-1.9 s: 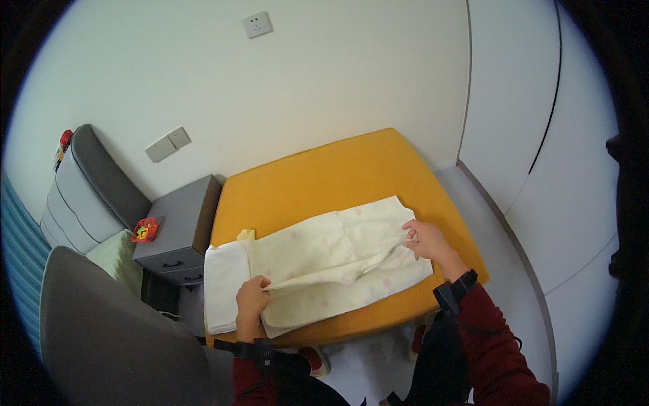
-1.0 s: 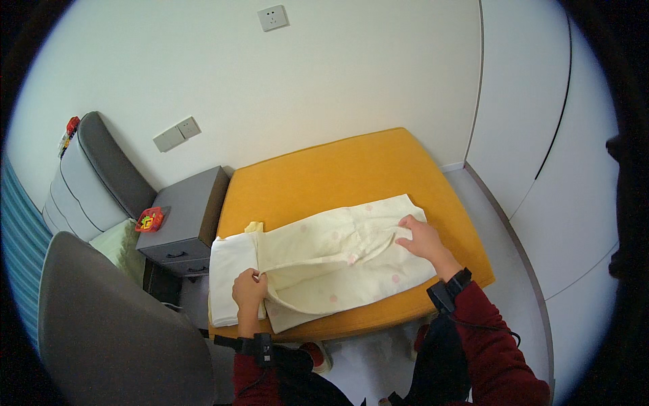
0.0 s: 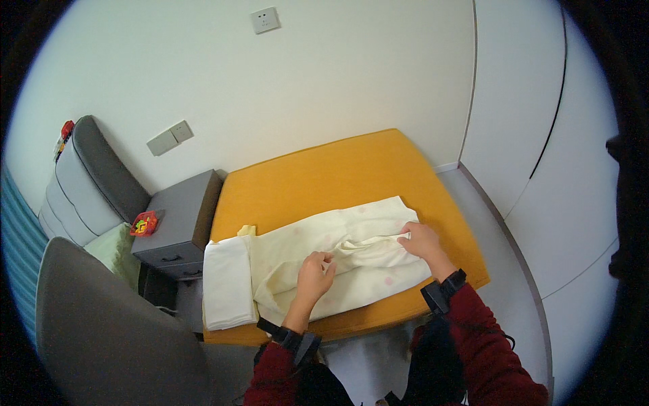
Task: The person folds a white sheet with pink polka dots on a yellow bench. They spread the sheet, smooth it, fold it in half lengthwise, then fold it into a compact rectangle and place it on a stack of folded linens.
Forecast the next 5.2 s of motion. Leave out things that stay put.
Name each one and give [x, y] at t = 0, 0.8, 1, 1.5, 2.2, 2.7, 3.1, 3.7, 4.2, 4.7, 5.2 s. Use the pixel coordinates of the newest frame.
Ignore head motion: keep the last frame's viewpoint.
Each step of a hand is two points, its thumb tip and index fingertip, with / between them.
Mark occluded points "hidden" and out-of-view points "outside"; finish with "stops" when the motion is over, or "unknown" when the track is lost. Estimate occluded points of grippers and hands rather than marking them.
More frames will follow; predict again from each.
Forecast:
left hand: [335, 265]/[331, 258] [341, 267]/[339, 254] [339, 271]/[338, 266] [339, 270]/[339, 266] [324, 261]/[323, 257] [326, 268]/[326, 262] [317, 259]/[321, 258] [332, 268]/[332, 258] [328, 269]/[328, 265] [327, 264]/[323, 262] [324, 261]/[321, 257]
right hand: [400, 241]/[405, 233] [402, 240]/[402, 232] [397, 237]/[396, 228] [395, 234]/[394, 228] [394, 244]/[392, 236] [399, 227]/[396, 226] [402, 235]/[390, 230] [397, 239]/[391, 230] [402, 247]/[398, 243] [405, 235]/[405, 232] [405, 226]/[403, 222]

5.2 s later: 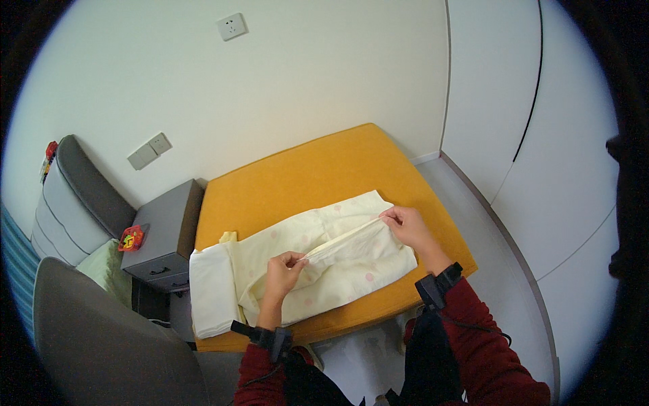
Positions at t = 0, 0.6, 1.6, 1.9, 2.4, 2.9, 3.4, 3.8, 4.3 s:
white sheet with pink polka dots: [328, 254] [322, 255] [315, 262] [317, 262] [317, 260] [323, 258] [324, 257] [310, 257] [317, 261]
left hand: [305, 261]/[302, 258] [327, 300]/[331, 289] [243, 298]/[243, 292] [229, 277]/[232, 275] [235, 261]/[238, 257] [264, 251]/[269, 252] [272, 259]/[282, 259] [225, 263]/[235, 248] [234, 270]/[232, 265]
right hand: [384, 220]/[382, 216] [392, 266]/[382, 246] [387, 273]/[380, 259] [387, 230]/[390, 218] [370, 280]/[366, 262] [404, 204]/[399, 202] [404, 203]/[400, 199] [367, 238]/[371, 224] [406, 169]/[399, 164]

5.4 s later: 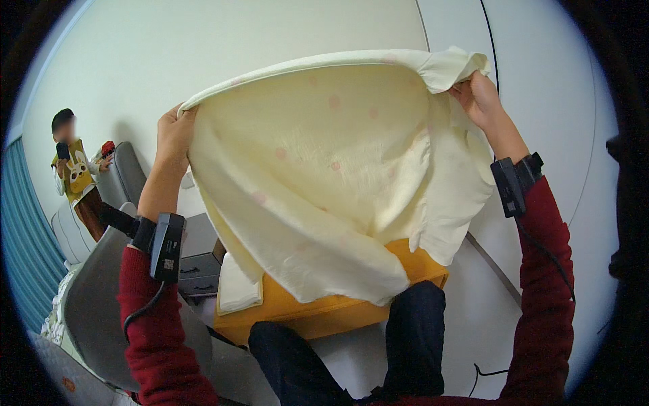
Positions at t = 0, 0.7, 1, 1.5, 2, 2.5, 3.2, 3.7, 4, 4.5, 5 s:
white sheet with pink polka dots: [335, 173] [328, 183] [319, 160] [290, 164] [297, 178] [306, 201] [256, 188] [230, 219] [227, 222] [225, 218] [241, 211]
left hand: [195, 103]/[206, 106] [166, 125]/[165, 143] [130, 98]/[140, 94] [122, 76]/[121, 59] [115, 95]/[120, 103] [143, 128]/[144, 139] [91, 134]/[92, 140] [69, 153]/[79, 148] [58, 145]/[59, 133] [49, 152]/[44, 139] [54, 157]/[52, 142]
right hand: [463, 67]/[448, 58] [455, 63]/[441, 57] [447, 52]/[431, 46] [449, 57]/[435, 54] [446, 63]/[439, 63] [451, 91]/[456, 91] [435, 35]/[415, 40] [421, 25]/[400, 29] [428, 34]/[413, 34] [420, 42]/[404, 45] [427, 36]/[412, 37]

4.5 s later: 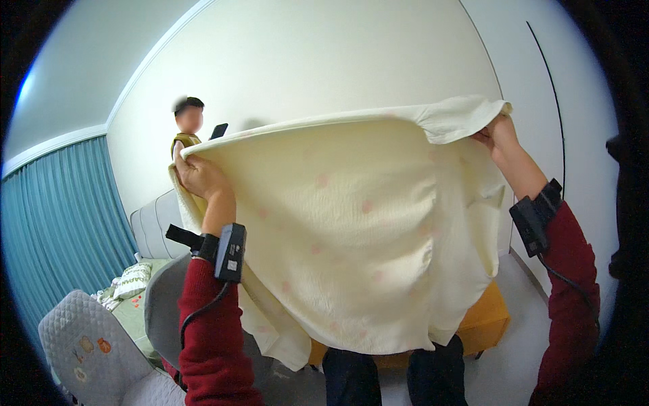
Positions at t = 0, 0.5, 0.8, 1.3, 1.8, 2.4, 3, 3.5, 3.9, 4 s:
left hand: [186, 154]/[179, 142] [185, 160]/[183, 147] [182, 150]/[183, 148] [182, 146]/[183, 148] [185, 152]/[186, 153] [184, 153]/[185, 153] [183, 148]/[183, 145] [181, 149]/[183, 148] [185, 150]/[191, 154] [185, 149]/[192, 153]
right hand: [481, 102]/[471, 104] [486, 96]/[476, 97] [487, 83]/[477, 90] [484, 91]/[484, 100] [483, 77]/[474, 83] [494, 84]/[486, 84] [488, 82]/[475, 84] [486, 78]/[471, 80] [483, 88]/[476, 87] [485, 87]/[476, 87]

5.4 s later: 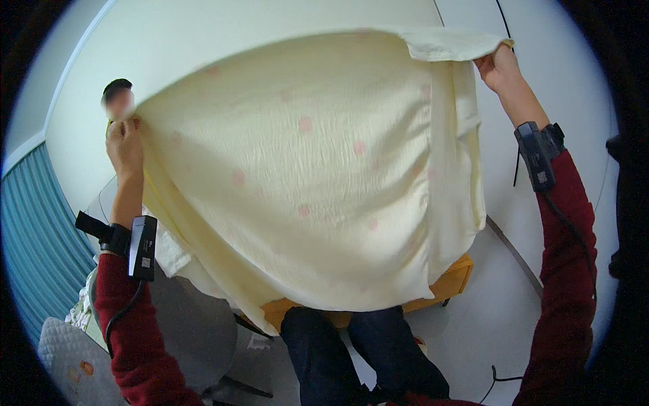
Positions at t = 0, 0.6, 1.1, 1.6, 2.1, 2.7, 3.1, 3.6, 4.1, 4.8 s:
white sheet with pink polka dots: [324, 173] [307, 175] [316, 178] [379, 148] [399, 149] [424, 230] [410, 250] [414, 264] [406, 264] [406, 260]
left hand: [127, 117]/[133, 125] [118, 132]/[126, 133] [139, 123]/[144, 130] [170, 95]/[171, 102] [197, 81]/[197, 87] [319, 166]/[316, 171] [322, 196]/[320, 200] [315, 266]/[304, 256] [320, 320]/[322, 322] [300, 332]/[308, 327]
right hand: [480, 30]/[469, 28] [455, 26]/[442, 28] [467, 40]/[456, 39] [494, 41]/[483, 38] [504, 50]/[497, 46] [490, 128]/[487, 128] [467, 155]/[465, 154] [501, 237]/[503, 236] [507, 254]/[500, 258] [510, 252]/[504, 255]

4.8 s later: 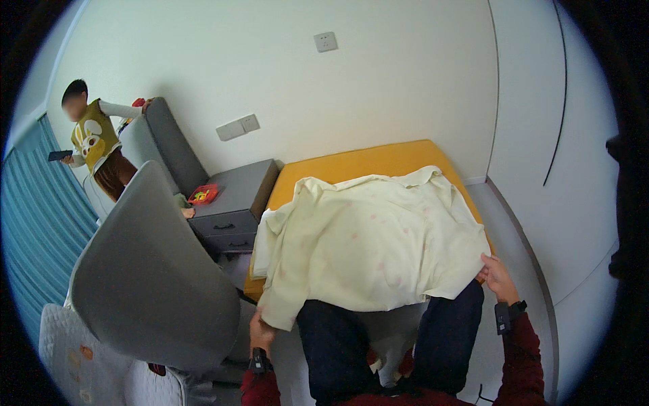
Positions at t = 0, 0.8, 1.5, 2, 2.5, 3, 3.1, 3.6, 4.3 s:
white sheet with pink polka dots: [370, 242] [385, 249] [370, 246] [387, 238] [384, 243] [390, 241] [392, 237] [414, 235] [413, 235]
left hand: [259, 305]/[269, 300] [211, 300]/[224, 291] [292, 281]/[281, 270] [365, 303]/[363, 288] [279, 232]/[271, 217] [288, 198]/[287, 193] [308, 162]/[308, 161] [364, 192]/[356, 188] [372, 271]/[372, 271]
right hand: [484, 253]/[478, 253] [527, 245]/[516, 245] [482, 249]/[482, 244] [379, 281]/[374, 280] [379, 297]/[375, 293] [382, 292]/[380, 287] [400, 281]/[398, 276] [490, 259]/[487, 257] [404, 311]/[395, 321]

